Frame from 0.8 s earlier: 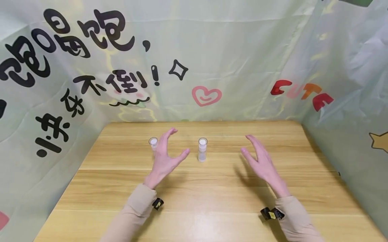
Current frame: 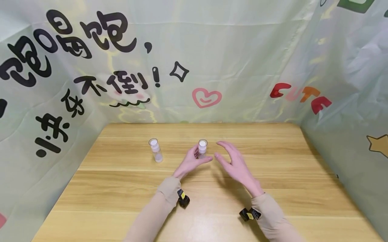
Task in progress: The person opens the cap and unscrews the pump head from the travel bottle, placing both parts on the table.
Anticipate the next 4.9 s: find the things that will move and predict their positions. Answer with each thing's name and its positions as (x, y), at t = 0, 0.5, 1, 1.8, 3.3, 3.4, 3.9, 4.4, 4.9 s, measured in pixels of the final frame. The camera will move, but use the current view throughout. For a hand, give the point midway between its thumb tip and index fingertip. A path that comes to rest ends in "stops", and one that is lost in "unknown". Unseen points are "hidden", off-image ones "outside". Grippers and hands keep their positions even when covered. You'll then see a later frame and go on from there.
clear travel bottle body: (202, 156) (202, 156) (205, 163) hidden (206, 168) (206, 168) (205, 167) (206, 168) hidden
clear plastic cap: (203, 144) (203, 146) (205, 156) (206, 159) (253, 157) (253, 158) (251, 161) stops
white pump head: (202, 147) (203, 149) (205, 157) (206, 160) stops
left hand: (212, 151) (213, 159) (214, 169) (216, 172) (217, 173) (217, 173) (217, 173) (218, 172) (218, 167)
right hand: (220, 149) (205, 148) (203, 156) (204, 160) (250, 155) (250, 157) (250, 160) (217, 158) (203, 164)

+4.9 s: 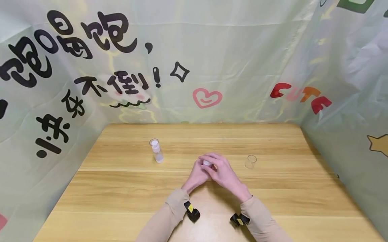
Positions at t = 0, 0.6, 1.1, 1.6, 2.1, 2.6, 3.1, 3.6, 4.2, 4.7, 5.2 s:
white pump head: (207, 163) (207, 161) (207, 162) (207, 162) (207, 162) (207, 162) (208, 162) (207, 161) (207, 160) (209, 155) (220, 146)
right hand: (204, 164) (203, 163) (205, 162) (205, 162) (206, 162) (205, 163) (206, 162) (206, 162) (207, 160) (209, 155) (219, 146)

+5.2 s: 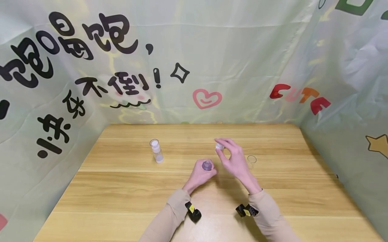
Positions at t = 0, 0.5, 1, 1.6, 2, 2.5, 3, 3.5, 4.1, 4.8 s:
clear travel bottle body: (207, 165) (207, 166) (207, 166) (207, 166) (207, 166) (207, 166) (208, 160) (207, 156) (207, 155) (207, 159)
white pump head: (219, 147) (228, 151) (229, 156) (228, 159) (228, 159) (229, 162) stops
left hand: (219, 173) (218, 173) (218, 173) (218, 173) (218, 173) (218, 173) (219, 167) (219, 162) (219, 161) (221, 157)
right hand: (219, 146) (227, 150) (230, 156) (232, 164) (229, 160) (231, 150) (243, 148) stops

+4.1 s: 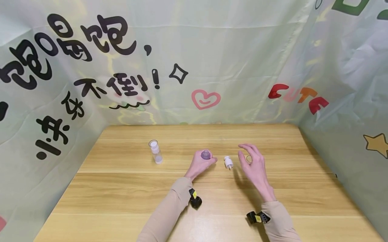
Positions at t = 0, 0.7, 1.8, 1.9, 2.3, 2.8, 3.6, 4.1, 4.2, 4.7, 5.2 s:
clear travel bottle body: (158, 158) (158, 158) (158, 158) (158, 158) (158, 158) (157, 155) (171, 166) (187, 172) (190, 174) (202, 177) hidden
clear plastic cap: (153, 145) (153, 145) (153, 145) (153, 145) (153, 145) (153, 144) (169, 157) (186, 163) (189, 164) (202, 166) (206, 167)
white pump head: (155, 148) (155, 148) (155, 148) (155, 148) (155, 148) (155, 148) (169, 160) (187, 166) (190, 167) (202, 169) (206, 170)
left hand: (218, 161) (220, 157) (192, 145) (183, 144) (157, 142) (164, 148) (185, 168) (201, 176) (204, 177) (214, 180) (218, 180)
right hand: (243, 150) (242, 151) (243, 151) (243, 151) (242, 151) (242, 151) (241, 151) (236, 152) (233, 153) (208, 167) (203, 172)

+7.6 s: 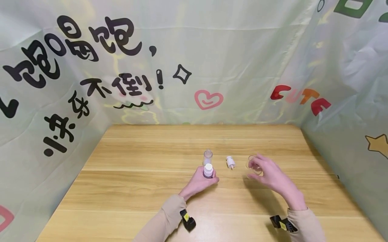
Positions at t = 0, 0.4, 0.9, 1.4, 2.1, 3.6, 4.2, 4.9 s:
clear plastic cap: (255, 169) (256, 173) (256, 178) stops
right hand: (253, 174) (255, 178) (255, 181) (255, 182) (219, 171) (206, 171) stops

